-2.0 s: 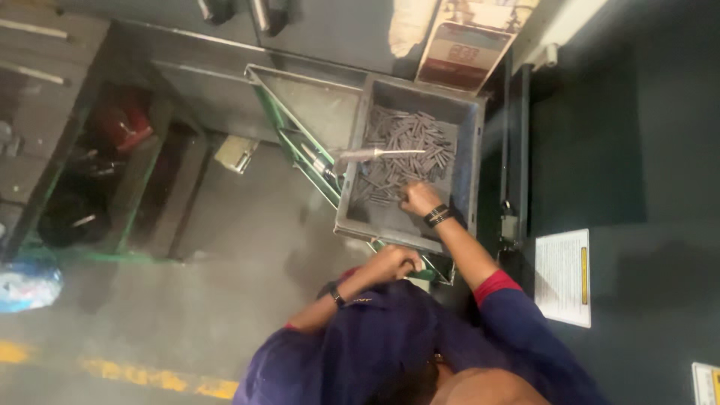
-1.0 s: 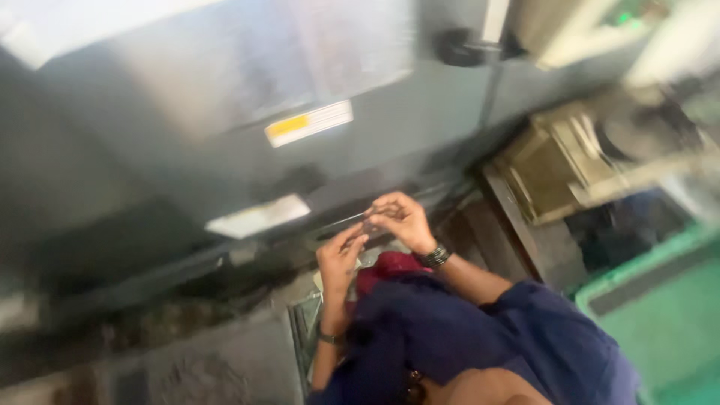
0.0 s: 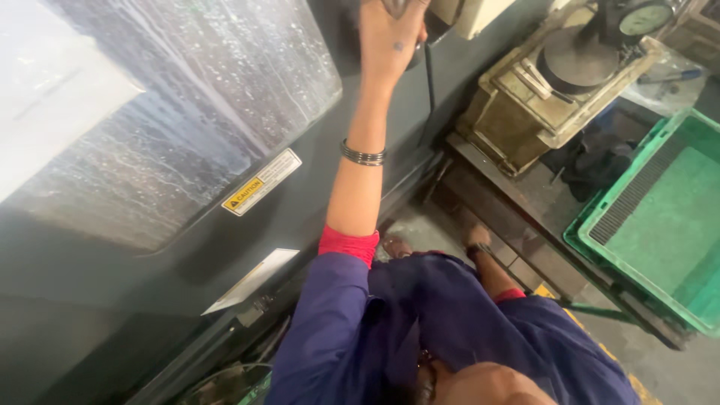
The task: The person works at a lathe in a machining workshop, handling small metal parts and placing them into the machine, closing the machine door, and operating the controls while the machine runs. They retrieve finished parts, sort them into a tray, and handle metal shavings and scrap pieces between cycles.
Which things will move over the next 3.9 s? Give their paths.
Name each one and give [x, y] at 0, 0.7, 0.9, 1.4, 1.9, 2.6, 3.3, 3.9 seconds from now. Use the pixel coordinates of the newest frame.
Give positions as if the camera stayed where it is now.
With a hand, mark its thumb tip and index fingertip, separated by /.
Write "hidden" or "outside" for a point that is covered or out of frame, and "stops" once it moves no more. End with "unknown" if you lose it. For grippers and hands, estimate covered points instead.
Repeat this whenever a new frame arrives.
dark grey sliding lathe door with wet window and long steel handle: [214, 135] [214, 135] [214, 135] [211, 127] [142, 200] [93, 244] [39, 292] [39, 292]
small dark metal pin: hidden hidden hidden hidden [389, 212] [351, 109] [375, 132] [304, 74]
small partly machined metal pin: hidden hidden hidden hidden hidden hidden [173, 30] [227, 40]
left hand: outside/[417, 20] outside/[421, 17] outside/[416, 8] outside/[410, 21] [319, 77]/[311, 98] unknown
right hand: [463, 220]/[468, 210] [490, 254]/[498, 246] [490, 259]/[498, 251] [452, 224]/[455, 217] [384, 216]/[373, 205] [353, 113]/[352, 98] [375, 141]/[373, 127] [309, 78]/[302, 62]

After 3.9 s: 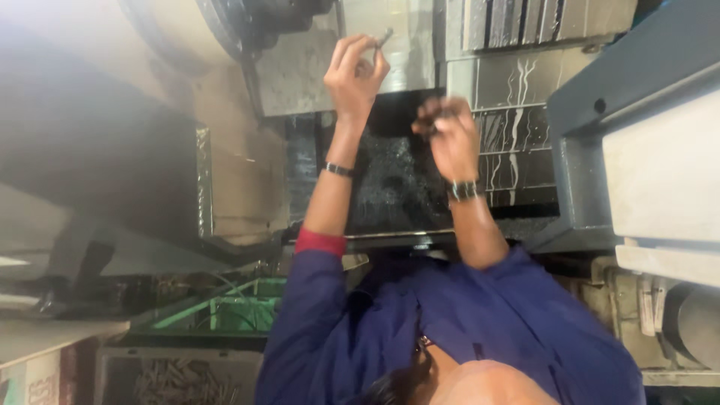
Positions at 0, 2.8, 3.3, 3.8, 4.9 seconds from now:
dark grey sliding lathe door with wet window and long steel handle: [84, 186] [87, 178] [140, 170] [197, 162] [290, 139]
small partly machined metal pin: [384, 38] hidden hidden hidden [459, 299]
left hand: [379, 52]/[373, 42] [23, 262]/[29, 269] unknown

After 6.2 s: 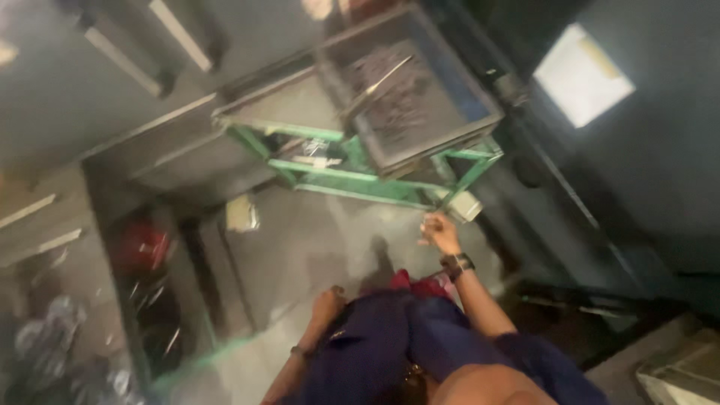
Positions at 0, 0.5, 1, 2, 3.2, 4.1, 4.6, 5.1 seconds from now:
small partly machined metal pin: [428, 228] [348, 217] hidden hidden hidden [277, 247] hidden hidden
left hand: [348, 291]/[347, 281] [313, 330]/[314, 321] [264, 266]/[266, 260] [116, 16]/[138, 32] [111, 20]/[137, 33] [112, 18]/[137, 35] [112, 17]/[128, 33] [107, 14]/[130, 31]
right hand: [413, 220]/[417, 205] [343, 215]/[345, 201] [432, 103]/[443, 94] [335, 275]/[343, 276] [282, 258]/[292, 251] [268, 245]/[274, 239] [263, 247]/[273, 240] [259, 246]/[268, 239]

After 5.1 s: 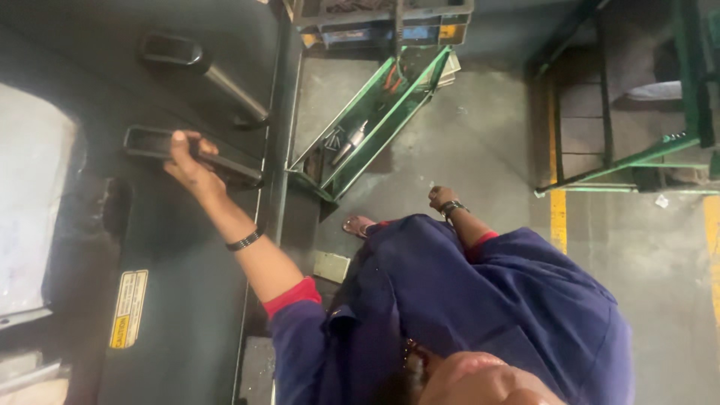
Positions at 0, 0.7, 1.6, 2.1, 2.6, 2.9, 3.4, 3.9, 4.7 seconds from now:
left hand: [170, 122]/[191, 127] [179, 120]/[199, 122] [181, 117]/[202, 125] [190, 112]/[203, 119] [188, 114]/[204, 121] [185, 114]/[201, 121] [187, 116]/[203, 123] [193, 112]/[208, 120] [198, 115]/[213, 123]

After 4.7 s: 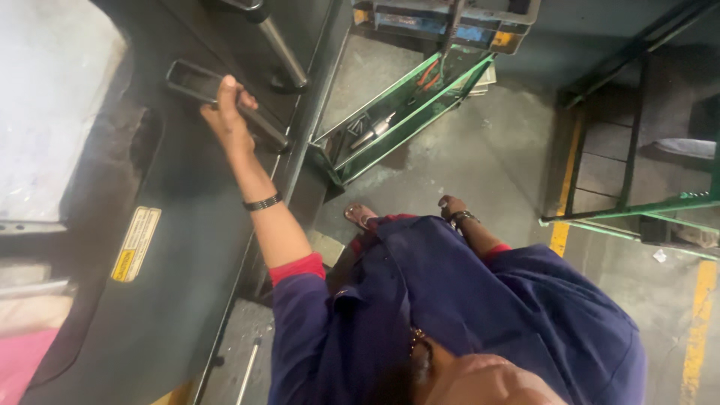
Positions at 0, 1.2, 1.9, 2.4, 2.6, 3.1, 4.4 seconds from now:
dark grey sliding lathe door with paper-covered window: [88, 194] [88, 194] [88, 194] [88, 194] [88, 194] [88, 194] [41, 300]
left hand: [227, 71]/[240, 83] [218, 77]/[235, 86] [208, 77]/[237, 83] [209, 73]/[233, 82] [202, 76]/[228, 84] [190, 86]/[215, 88] [199, 180]/[210, 178]
right hand: [435, 200]/[431, 196] [436, 198]/[429, 195] [434, 194]/[430, 190] [429, 194]/[425, 191] [428, 197]/[425, 194] [425, 200]/[421, 195] [359, 101]/[354, 97]

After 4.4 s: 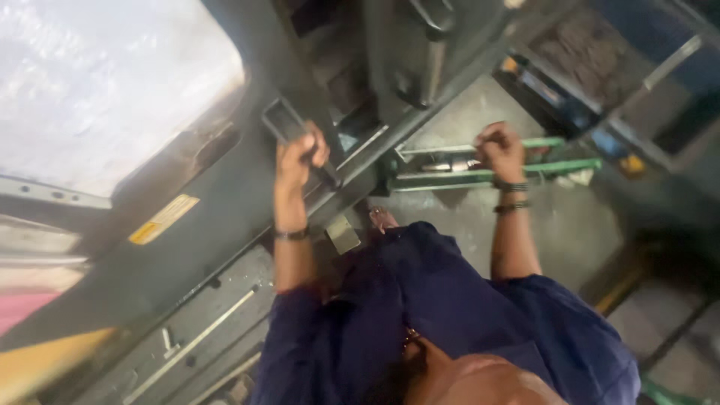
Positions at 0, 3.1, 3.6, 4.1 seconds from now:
dark grey sliding lathe door with paper-covered window: [135, 169] [139, 284] stops
shiny finished metal pin: hidden [293, 271] [295, 290] [316, 289]
left hand: [307, 137]/[315, 140] [286, 268]/[272, 266] [289, 288]/[273, 286] [306, 289]/[293, 290]

